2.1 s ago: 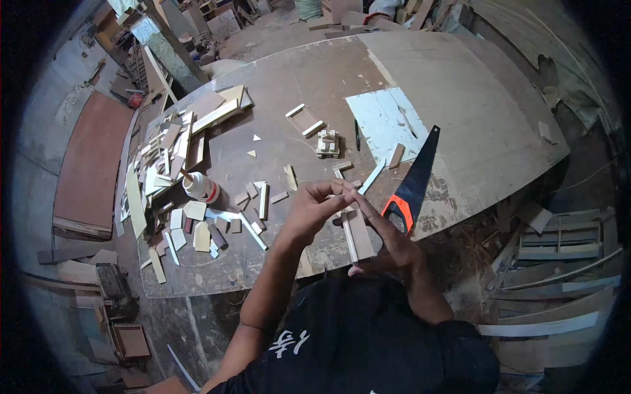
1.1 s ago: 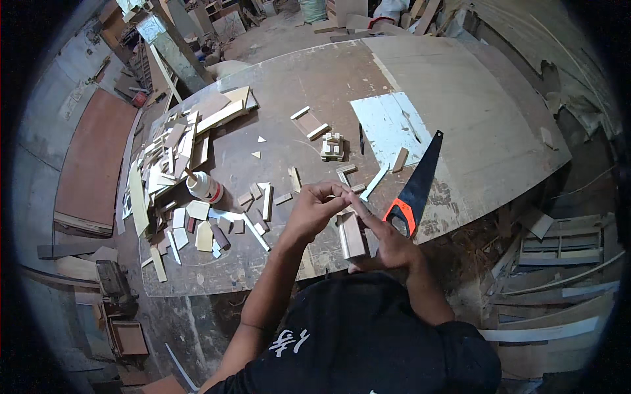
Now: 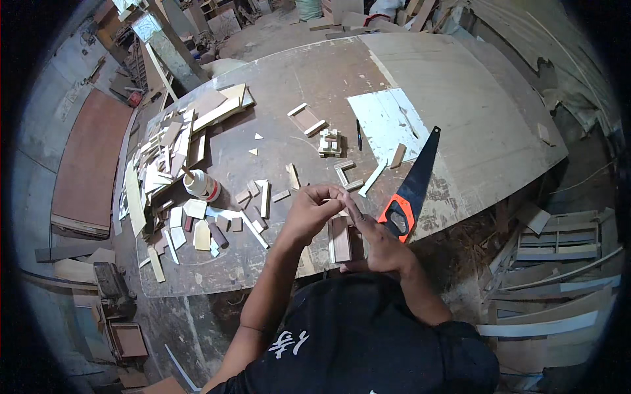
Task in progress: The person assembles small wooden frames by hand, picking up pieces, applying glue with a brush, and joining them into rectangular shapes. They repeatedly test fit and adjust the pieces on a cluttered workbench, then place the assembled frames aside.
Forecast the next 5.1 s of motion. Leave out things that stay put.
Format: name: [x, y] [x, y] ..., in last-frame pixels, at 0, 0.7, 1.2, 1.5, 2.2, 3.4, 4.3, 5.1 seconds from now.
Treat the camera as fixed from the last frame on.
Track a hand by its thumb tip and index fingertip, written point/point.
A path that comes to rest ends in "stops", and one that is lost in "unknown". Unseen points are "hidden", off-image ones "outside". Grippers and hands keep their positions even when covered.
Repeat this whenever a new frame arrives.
small plywood box assembly: [340, 239] [338, 234] [334, 235] [353, 244] [345, 242] [359, 227] [375, 142] [361, 107]
left hand: [345, 200]/[347, 200] [339, 199]/[340, 202] [337, 201]/[340, 200] [338, 205]/[341, 203] [332, 212]/[335, 204] [318, 192]/[318, 193] [303, 165]/[297, 156] [305, 167]/[297, 155]
right hand: [342, 273]/[350, 195] [341, 264]/[347, 194] [345, 259]/[343, 198] [358, 291]/[344, 199] [352, 281]/[344, 209] [364, 267]/[351, 195] [375, 162]/[389, 128] [299, 137]/[314, 104]

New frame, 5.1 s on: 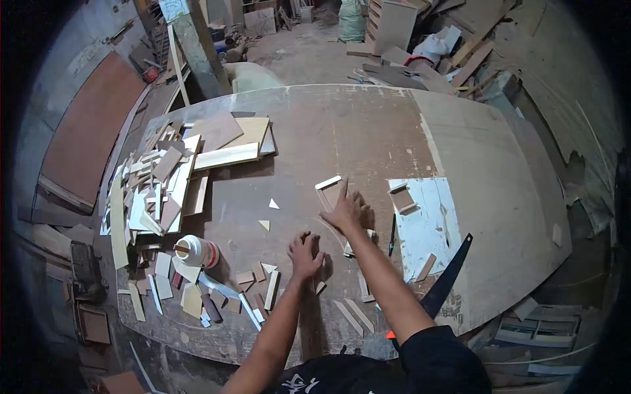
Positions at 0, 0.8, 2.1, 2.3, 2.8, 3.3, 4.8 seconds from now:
rectangular wooden frame with pale end strips: [334, 197] [330, 274] outside outside outside outside [340, 388]
left hand: [323, 254]/[317, 238] [312, 286]/[330, 245] [356, 379]/[359, 354] [353, 375]/[363, 375] [345, 372]/[350, 386] outside/[330, 366] [286, 365]/[340, 343]
right hand: [324, 215]/[351, 179] [330, 300]/[358, 236] outside/[402, 356] outside/[400, 374] outside outside outside

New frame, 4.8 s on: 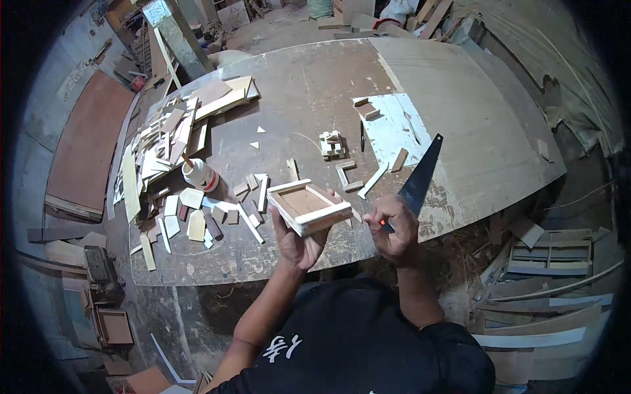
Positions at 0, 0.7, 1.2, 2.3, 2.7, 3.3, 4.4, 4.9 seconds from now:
rectangular wooden frame with pale end strips: [308, 206] [308, 207] [308, 206] [309, 207] [309, 208] [304, 212] [328, 211] [335, 213]
left hand: [264, 208]/[312, 188] [268, 205]/[315, 195] [272, 203]/[316, 193] [274, 201]/[317, 192] [270, 202]/[314, 190] [267, 208]/[313, 191] [339, 249]/[324, 193] [341, 249]/[320, 191]
right hand: [366, 216]/[379, 217] [361, 214]/[373, 215] [348, 223]/[357, 198] [333, 229]/[338, 205] [332, 238]/[335, 211] [339, 234]/[342, 224] [366, 210]/[359, 198] [357, 208]/[351, 195]

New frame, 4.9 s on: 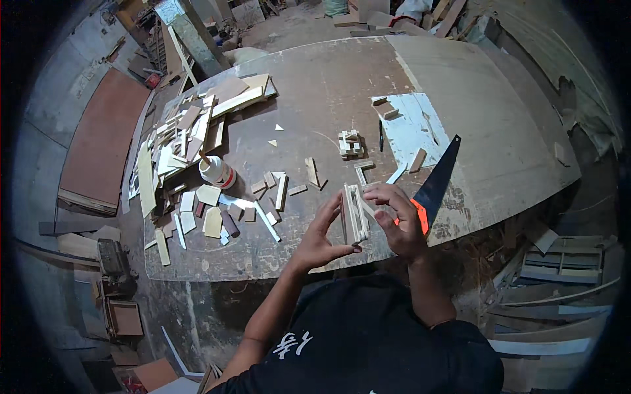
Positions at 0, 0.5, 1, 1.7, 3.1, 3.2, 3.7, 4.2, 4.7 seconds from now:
rectangular wooden frame with pale end strips: [354, 214] [354, 220] [353, 224] [351, 222] [327, 211] [325, 214] [328, 225] [329, 233] [328, 232]
left hand: [359, 251]/[340, 192] [359, 251]/[341, 193] [356, 251]/[340, 194] [356, 253]/[336, 195] [335, 221]/[329, 208] [334, 225]/[332, 220] [341, 235]/[344, 238] [342, 245]/[343, 249] [338, 242]/[338, 248]
right hand: [376, 211]/[370, 197] [375, 213]/[369, 200] [380, 221]/[387, 216] [412, 211]/[406, 216] [384, 213]/[388, 208] stops

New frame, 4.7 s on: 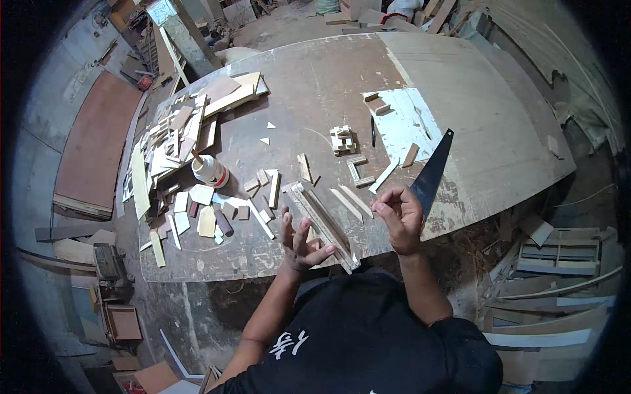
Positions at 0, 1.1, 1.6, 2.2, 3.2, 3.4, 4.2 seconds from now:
rectangular wooden frame with pale end strips: [321, 227] [306, 208] [320, 198] [342, 209] [346, 230] [339, 231] [332, 238]
left hand: [332, 236]/[331, 242] [295, 234]/[307, 193] [313, 226]/[316, 207] [326, 231]/[331, 216] [306, 222]/[303, 218] [297, 224]/[293, 220] [284, 235]/[282, 231]
right hand: [378, 204]/[383, 201] [366, 215]/[357, 203] [370, 217]/[357, 200] [352, 218]/[362, 199] [357, 229]/[363, 217] [347, 229]/[351, 217] [359, 215]/[365, 211]

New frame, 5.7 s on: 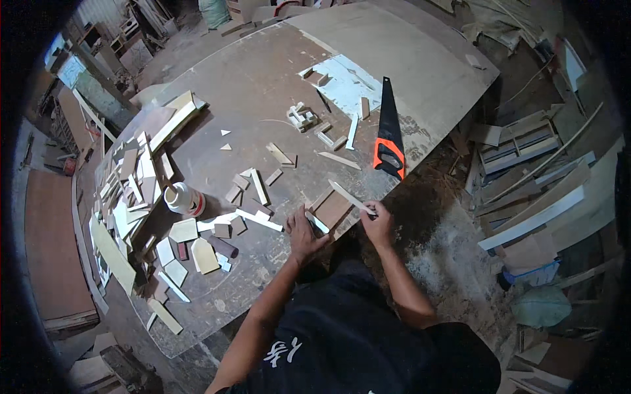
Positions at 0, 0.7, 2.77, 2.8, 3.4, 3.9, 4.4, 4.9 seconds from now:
thin wooden strip with angled ends: [352, 198] [316, 202] [325, 212] [324, 212] [321, 208] [289, 211] [302, 217] [307, 215]
thin wooden strip with angled ends: [339, 160] [339, 160] [339, 160] [339, 160] [339, 160] [353, 197] [336, 215] [333, 217]
left hand: [329, 237]/[303, 206] [315, 242]/[283, 218] [307, 220]/[305, 220] [306, 220]/[304, 220] [302, 222]/[301, 220] [286, 226]/[283, 222] [292, 225]/[290, 222] [293, 225]/[292, 222]
right hand: [363, 210]/[366, 206] [327, 193]/[327, 189] [330, 214]/[328, 209] [330, 215]/[328, 209] [352, 165]/[351, 159] [359, 208]/[358, 201] [346, 221]/[343, 215] [344, 221]/[342, 214]

